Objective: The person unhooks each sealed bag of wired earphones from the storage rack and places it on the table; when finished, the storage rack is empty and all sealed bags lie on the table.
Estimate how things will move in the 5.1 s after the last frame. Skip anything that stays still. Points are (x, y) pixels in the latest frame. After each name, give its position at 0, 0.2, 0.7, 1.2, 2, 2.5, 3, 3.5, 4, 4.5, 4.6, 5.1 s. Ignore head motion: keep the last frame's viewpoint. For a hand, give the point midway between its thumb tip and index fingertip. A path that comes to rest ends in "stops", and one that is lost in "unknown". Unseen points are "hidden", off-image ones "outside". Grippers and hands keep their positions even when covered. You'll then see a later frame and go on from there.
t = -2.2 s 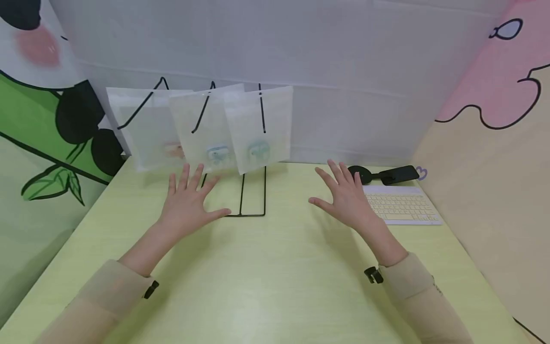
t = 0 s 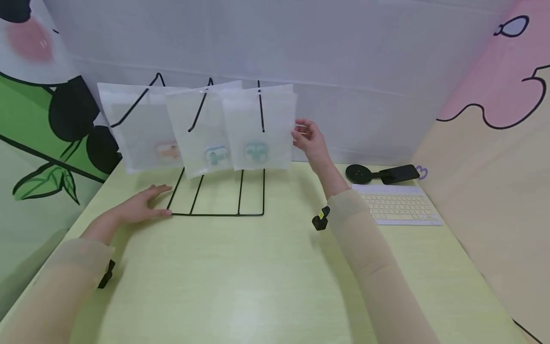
white sealed bag of blue earphones: (260, 129) (260, 129) (261, 134) (264, 137) (271, 148) (276, 155) (280, 164) (286, 173) (302, 175) (317, 176) (316, 177) (311, 184)
right hand: (286, 127) (282, 132) (284, 133) (284, 135) (290, 139) (295, 146) (300, 154) (310, 164) (327, 166) (336, 166) (334, 166) (323, 168)

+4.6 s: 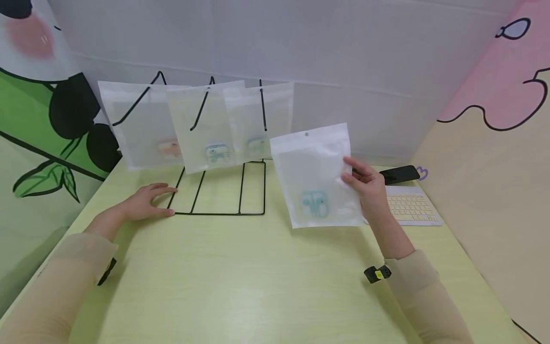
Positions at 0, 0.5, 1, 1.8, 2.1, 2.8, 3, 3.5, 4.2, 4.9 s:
white sealed bag of blue earphones: (317, 177) (310, 184) (310, 189) (300, 184) (298, 186) (299, 187) (300, 187) (304, 188) stops
right hand: (335, 166) (324, 168) (320, 172) (308, 171) (306, 176) (307, 185) (308, 184) (302, 168) (292, 129) (282, 122)

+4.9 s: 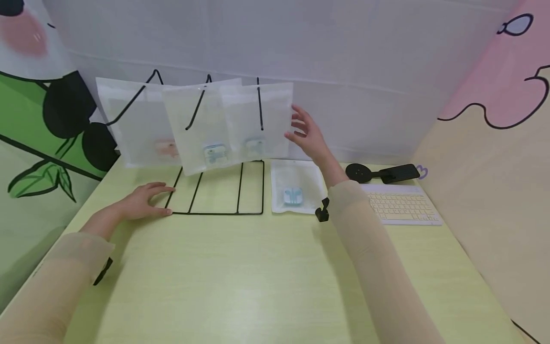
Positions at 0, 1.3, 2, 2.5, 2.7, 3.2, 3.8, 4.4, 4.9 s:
white sealed bag of pale blue earphones: (257, 121) (257, 129) (264, 138) (268, 145) (269, 149) (273, 162) (276, 176) (294, 182) (334, 194)
right hand: (280, 120) (268, 135) (278, 139) (280, 145) (282, 149) (288, 160) (295, 173) (318, 182) (355, 190)

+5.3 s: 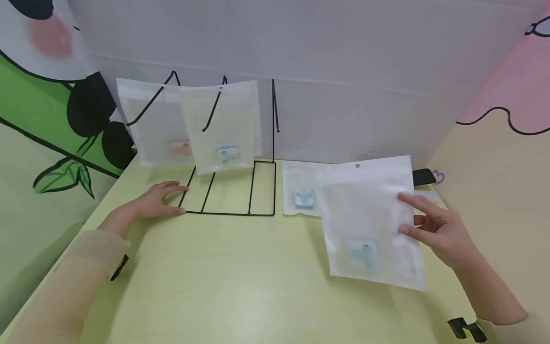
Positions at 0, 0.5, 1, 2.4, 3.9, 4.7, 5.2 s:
white sealed bag of pale blue earphones: (370, 223) (365, 248) (359, 264) (357, 269) stops
right hand: (390, 215) (380, 234) (373, 244) (366, 258) (329, 198) (282, 176) (269, 187)

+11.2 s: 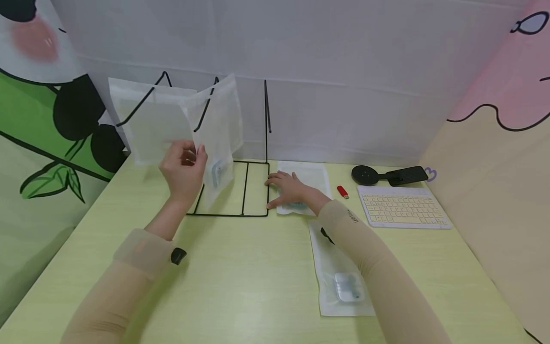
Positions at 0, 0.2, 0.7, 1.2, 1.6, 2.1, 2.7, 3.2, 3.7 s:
white sealed bag of teal earphones: (208, 142) (208, 145) (208, 151) (204, 166) (199, 178) (195, 190) (197, 213) (191, 233) (201, 252)
left hand: (192, 148) (191, 151) (190, 159) (184, 169) (179, 180) (173, 192) (169, 207) (163, 214) (173, 227)

